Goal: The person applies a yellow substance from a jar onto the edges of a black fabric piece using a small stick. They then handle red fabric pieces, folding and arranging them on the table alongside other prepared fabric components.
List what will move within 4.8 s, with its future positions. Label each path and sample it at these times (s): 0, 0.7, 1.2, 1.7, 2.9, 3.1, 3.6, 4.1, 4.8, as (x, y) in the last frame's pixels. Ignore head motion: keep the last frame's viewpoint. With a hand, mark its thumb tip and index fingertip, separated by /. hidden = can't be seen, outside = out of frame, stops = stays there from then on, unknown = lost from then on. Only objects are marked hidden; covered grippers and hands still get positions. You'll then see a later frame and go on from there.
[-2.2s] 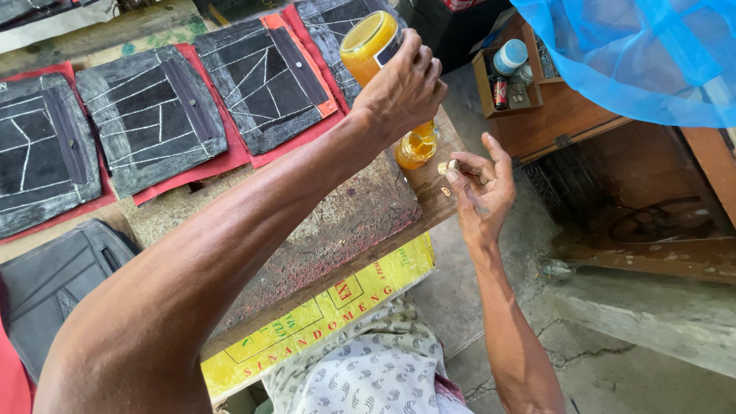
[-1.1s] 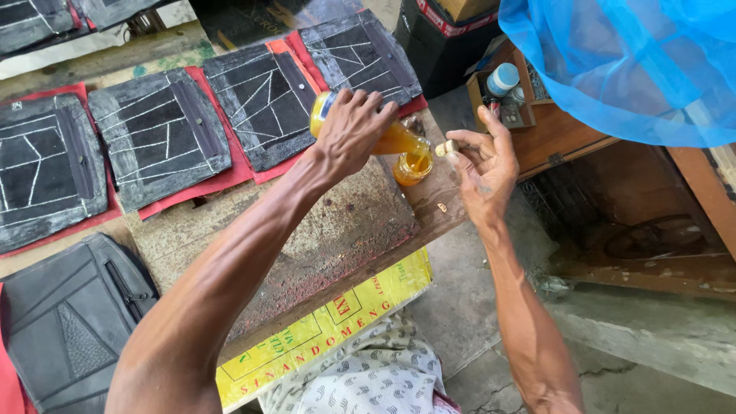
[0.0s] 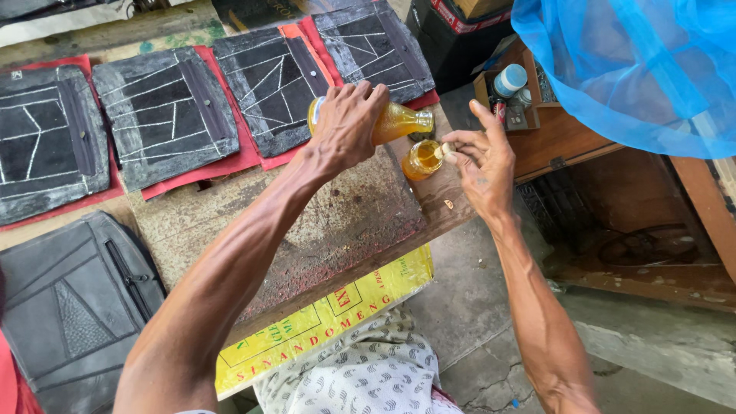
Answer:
glass bottle of yellow glue: (366, 121) (349, 125) (353, 137) (335, 147) outside outside outside stops
small cork stopper: (445, 152) (447, 173) (421, 127) (418, 123) outside outside hidden hidden hidden
left hand: (369, 138)/(380, 100) (352, 149)/(359, 104) (358, 158)/(363, 115) (353, 154)/(347, 112) outside outside (75, 284)/(2, 281) (138, 328)/(59, 351) (36, 348)/(0, 353)
right hand: (448, 152)/(473, 103) (447, 175)/(454, 118) (421, 133)/(459, 88) (405, 137)/(424, 66) (294, 213)/(287, 176) (299, 211)/(293, 174) (275, 218)/(275, 176) (178, 261)/(150, 206) (196, 253)/(169, 211)

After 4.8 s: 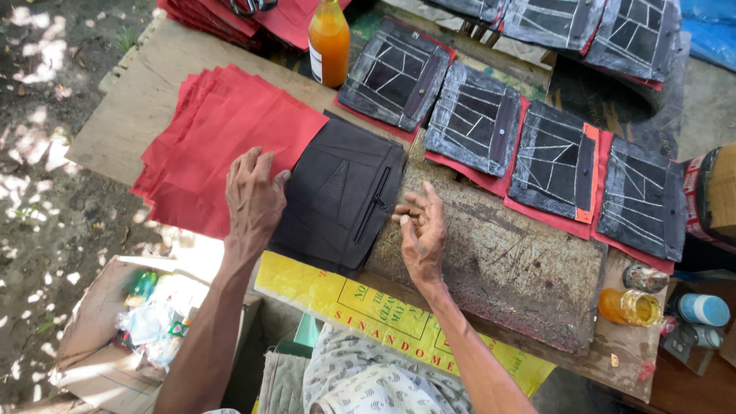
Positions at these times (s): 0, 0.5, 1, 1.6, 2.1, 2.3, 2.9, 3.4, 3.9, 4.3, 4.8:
bunch of red fabric sheets: (241, 152) (239, 146) (234, 139) (295, 172) (288, 171) stops
red fabric piece with seam: hidden hidden hidden hidden hidden hidden (292, 178) (291, 178) (293, 174) (375, 240) (396, 257)
left hand: (282, 175)/(270, 159) (266, 162)/(261, 162) (250, 146)/(250, 146) (297, 156)/(285, 150) (310, 212)/(313, 207) (314, 223)/(313, 204) (295, 222)/(309, 212) (298, 218)/(307, 205) (297, 210)/(305, 205) (385, 233)/(383, 194) (369, 267)/(358, 263)
right hand: (406, 216)/(425, 181) (402, 220)/(421, 183) (407, 225)/(425, 189) (409, 226)/(425, 192) (409, 227)/(425, 194) (409, 226)/(424, 193) (406, 227)/(421, 194) (405, 228)/(419, 195) (405, 227)/(420, 193) (454, 234)/(449, 206) (437, 269)/(473, 223)

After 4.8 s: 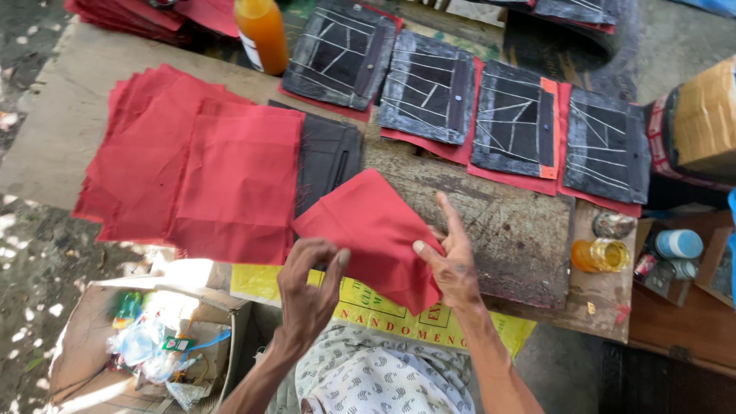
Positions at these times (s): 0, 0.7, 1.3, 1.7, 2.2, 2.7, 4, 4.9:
red fabric piece with seam: (374, 239) (492, 213) (514, 224) stops
left hand: (345, 255)/(334, 253) (466, 228)/(467, 201) (479, 250)/(495, 199) (476, 250)/(487, 196) (475, 257)/(493, 196) (470, 248)/(487, 199) (465, 245)/(481, 196) (462, 237)/(479, 193)
right hand: (416, 245)/(445, 192) (532, 262)/(568, 243) (537, 291)/(585, 283) (530, 287)/(587, 282) (603, 288)/(603, 257) (604, 279)/(591, 251) (451, 322)/(463, 273) (508, 328)/(538, 289)

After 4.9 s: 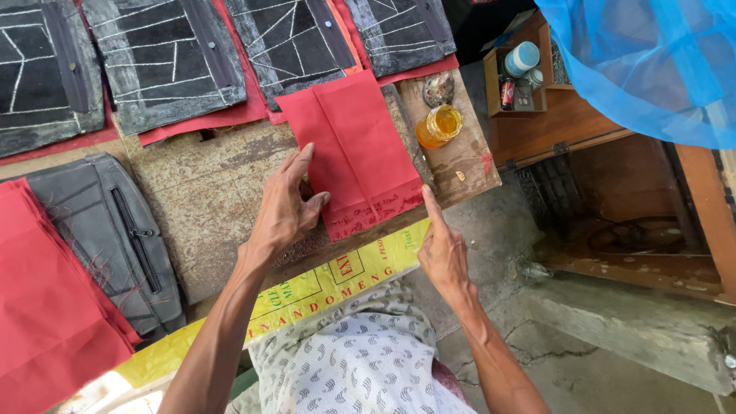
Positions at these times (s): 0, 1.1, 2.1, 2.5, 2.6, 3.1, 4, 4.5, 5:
red fabric piece with seam: (351, 154) (351, 154) (320, 157) (370, 105) (368, 119) (348, 174) stops
left hand: (324, 198)/(309, 144) (324, 198)/(310, 144) (284, 123)/(296, 108) (370, 160)/(374, 63) (360, 174)/(340, 82) (320, 213)/(295, 165) (318, 237)/(295, 176) (315, 238)/(290, 178) (302, 229)/(295, 184)
right hand: (426, 238)/(428, 190) (422, 243)/(407, 193) (417, 271)/(396, 235) (453, 217)/(487, 174) (456, 212)/(483, 173) (444, 193)/(468, 166) (471, 173)/(492, 142) (470, 149)/(443, 129) (498, 153)/(477, 146)

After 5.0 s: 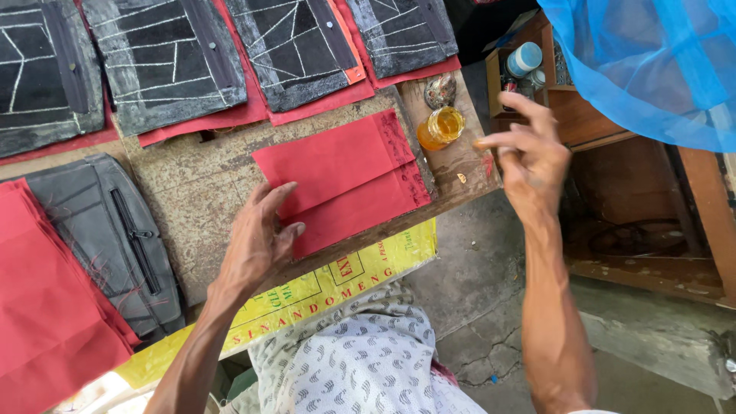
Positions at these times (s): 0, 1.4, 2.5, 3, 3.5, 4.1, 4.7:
red fabric piece with seam: (343, 179) (343, 179) (352, 175) (346, 180) (312, 163) (396, 92) (346, 157)
left hand: (299, 230)/(293, 184) (277, 210)/(276, 174) (303, 177)/(305, 142) (304, 149)/(333, 148) (292, 173)/(325, 120) (393, 152)/(349, 49) (344, 203)/(307, 140)
right hand: (498, 154)/(477, 147) (420, 248)/(417, 193) (409, 250)/(407, 191) (442, 246)/(430, 195) (490, 155)/(463, 128) (489, 150)/(468, 124) (440, 246)/(428, 195)

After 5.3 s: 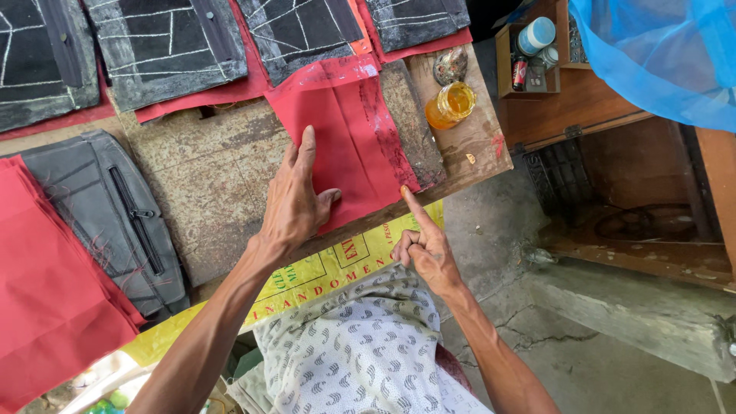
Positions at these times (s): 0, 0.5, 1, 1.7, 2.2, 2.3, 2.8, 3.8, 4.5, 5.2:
red fabric piece with seam: (343, 140) (343, 140) (343, 140) (343, 140) (343, 140) (343, 140) (343, 140) (343, 149) (347, 148) (341, 159)
left hand: (337, 196)/(304, 125) (309, 183)/(294, 129) (312, 188)/(287, 126) (310, 192)/(286, 128) (309, 194)/(280, 127) (309, 195)/(280, 127) (302, 191)/(278, 130) (316, 127)/(362, 108) (305, 187)/(282, 141) (299, 207)/(276, 157)
right hand: (409, 252)/(403, 191) (407, 244)/(400, 184) (387, 252)/(371, 198) (400, 237)/(388, 185) (407, 246)/(381, 189) (398, 248)/(370, 194) (362, 255)/(326, 226) (458, 222)/(471, 166) (464, 174)/(478, 148) (428, 185)/(483, 149)

